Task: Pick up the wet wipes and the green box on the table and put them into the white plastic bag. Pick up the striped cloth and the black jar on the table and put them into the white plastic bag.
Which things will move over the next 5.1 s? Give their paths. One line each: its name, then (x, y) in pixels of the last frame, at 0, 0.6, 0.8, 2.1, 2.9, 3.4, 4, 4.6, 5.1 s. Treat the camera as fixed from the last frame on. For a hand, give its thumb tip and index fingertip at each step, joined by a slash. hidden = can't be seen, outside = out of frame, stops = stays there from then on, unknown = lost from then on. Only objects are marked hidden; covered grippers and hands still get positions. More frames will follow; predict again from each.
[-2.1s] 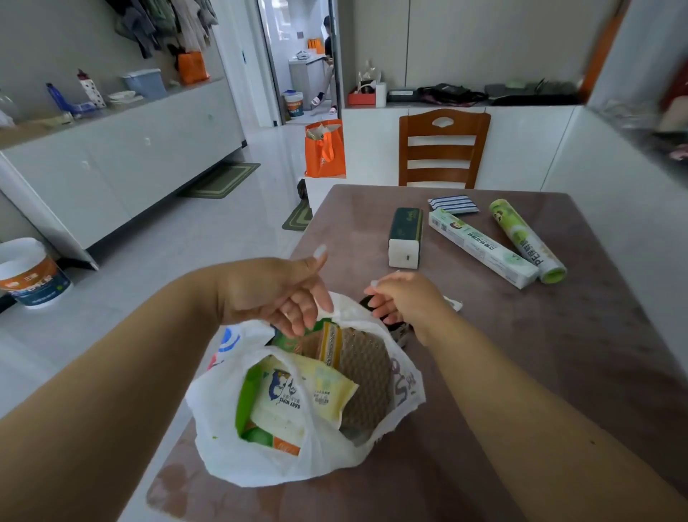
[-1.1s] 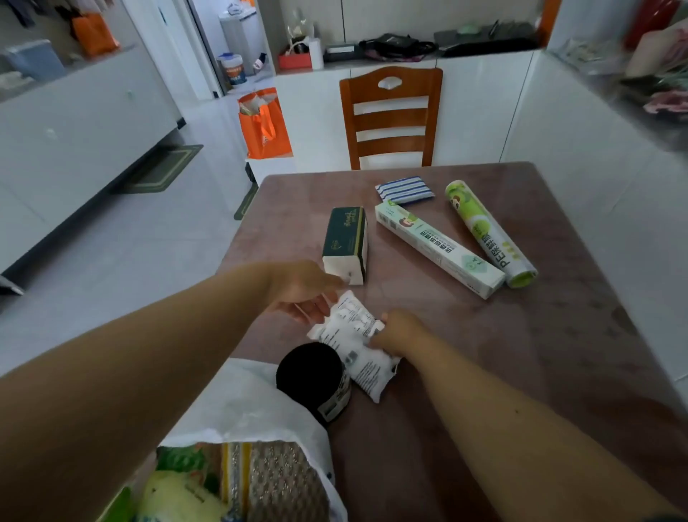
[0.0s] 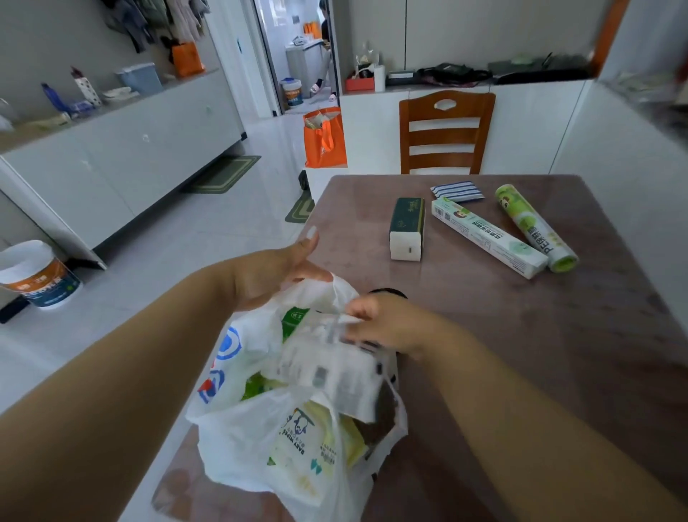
white wet wipes packet: (331, 364) (303, 326) (303, 326) (303, 326) (303, 326) (303, 326) (303, 326) (303, 326) hidden
blue and white striped cloth: (457, 193) (457, 193) (457, 193) (457, 193) (454, 191) (455, 158) (380, 167) (374, 238) (357, 297)
black jar-shaped roll with label: (388, 296) (388, 296) (388, 296) (388, 296) (388, 296) (388, 296) (388, 296) (435, 243) (416, 289)
left hand: (322, 229)/(338, 287) (299, 224)/(323, 269) (312, 201)/(337, 243) (439, 217)/(403, 208) (441, 196)/(426, 198) (445, 169)/(416, 153) (382, 149)/(377, 160) (357, 212)/(368, 232) (327, 241)/(361, 290)
right hand: (339, 335)/(340, 335) (365, 295)/(370, 310) (395, 274)/(393, 289) (452, 226)/(454, 237) (460, 195)/(481, 188) (464, 162)/(467, 159) (409, 318)/(384, 270) (446, 235)/(418, 230) (433, 266)/(384, 254)

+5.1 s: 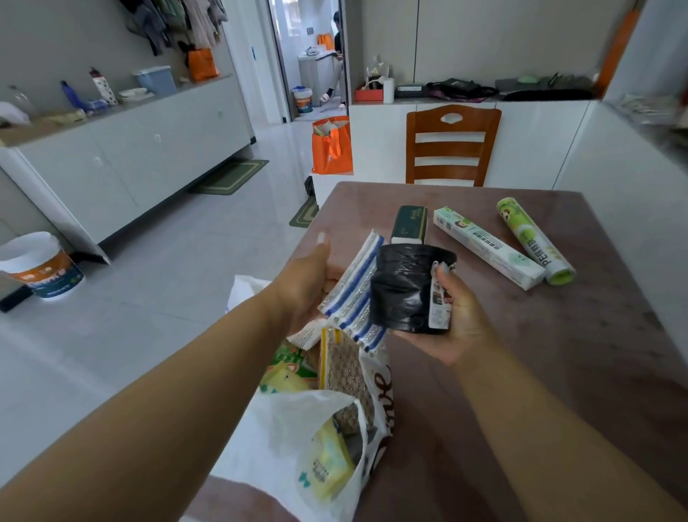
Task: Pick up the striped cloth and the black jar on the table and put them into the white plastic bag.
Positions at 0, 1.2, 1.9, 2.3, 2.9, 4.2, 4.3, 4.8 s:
white plastic shopping bag: (301, 414) (297, 381) (389, 314) (428, 317) (428, 335) (445, 292) (445, 292) (447, 350)
blue and white striped cloth: (355, 293) (256, 389) (393, 319) (435, 298) (434, 311) stops
black jar-shaped roll with label: (412, 288) (285, 340) (407, 259) (477, 259) (472, 255) stops
dark green and white tissue box: (409, 226) (409, 226) (409, 226) (409, 226) (409, 226) (441, 173) (457, 167) (493, 246)
left hand: (328, 240)/(359, 290) (221, 209)/(259, 311) (344, 82)/(376, 151) (425, 118)/(425, 196) (441, 133)/(437, 202) (441, 160)/(435, 168) (457, 148)/(461, 154) (466, 250)/(454, 334)
right hand: (429, 267)/(383, 256) (335, 298)/(355, 294) (517, 221)/(510, 233) (567, 229)/(560, 251) (485, 198)/(483, 223) (478, 151)/(477, 161) (473, 144)/(466, 157) (501, 221)/(493, 222)

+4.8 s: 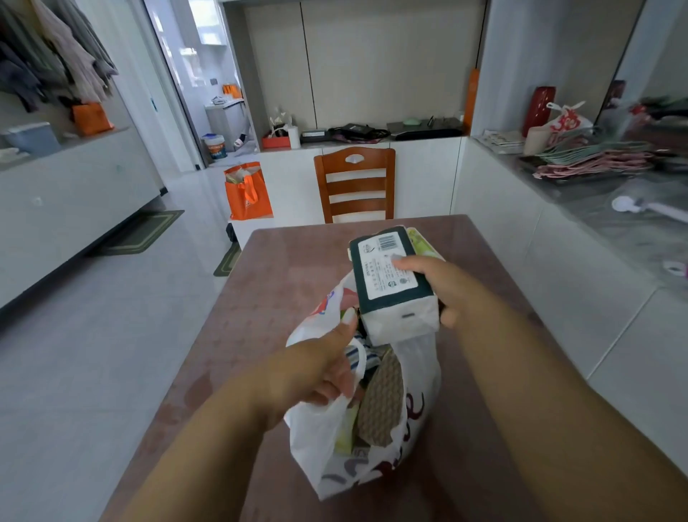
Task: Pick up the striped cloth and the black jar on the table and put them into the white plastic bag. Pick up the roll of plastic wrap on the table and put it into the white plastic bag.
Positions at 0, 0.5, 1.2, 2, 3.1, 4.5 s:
white plastic shopping bag: (365, 398) (357, 372) (348, 302) (343, 334) (389, 319) (389, 319)
black jar-shaped roll with label: (376, 296) (376, 296) (395, 288) (392, 311) stops
dark green and white tissue box: (392, 284) (345, 339) (352, 285) (348, 316) stops
long pale green and white box: (351, 329) (351, 329) (351, 329) (351, 329) (351, 329) (378, 163)
green and white plastic wrap roll: (424, 246) (424, 246) (424, 246) (424, 246) (417, 224) (408, 174)
left hand: (349, 309)/(354, 394) (256, 237)/(306, 273) (251, 92)/(294, 134) (272, 189)/(271, 217) (370, 183)/(368, 207) (369, 167)/(376, 185)
right hand: (387, 266)/(382, 267) (350, 296)/(359, 308) (419, 158)/(410, 160) (401, 199)/(422, 221) (383, 240)/(399, 238) (407, 177)/(407, 194)

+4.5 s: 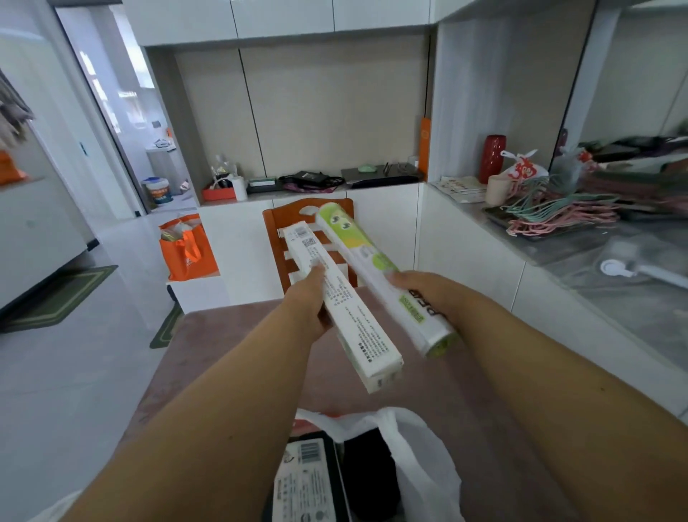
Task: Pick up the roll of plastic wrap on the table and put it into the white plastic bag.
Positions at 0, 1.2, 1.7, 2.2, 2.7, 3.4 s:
white plastic shopping bag: (376, 468) outside outside outside (305, 506) (306, 457)
dark green and white tissue box: (306, 481) (306, 481) (306, 481) (306, 481) (305, 423) (303, 348)
long pale green and white box: (342, 305) hidden (209, 441) (264, 520) (286, 481) (302, 438)
green and white plastic wrap roll: (384, 278) (277, 412) outside outside outside (276, 493)
left hand: (326, 260)/(338, 280) (109, 499)/(29, 476) (18, 512)/outside (67, 455)/(72, 445) (71, 337)/(92, 306) (163, 315)/(179, 285)
right hand: (381, 276)/(382, 295) (230, 421)/(298, 295) outside/(240, 391) (305, 476)/(321, 364) (431, 307)/(437, 244) (394, 298)/(395, 241)

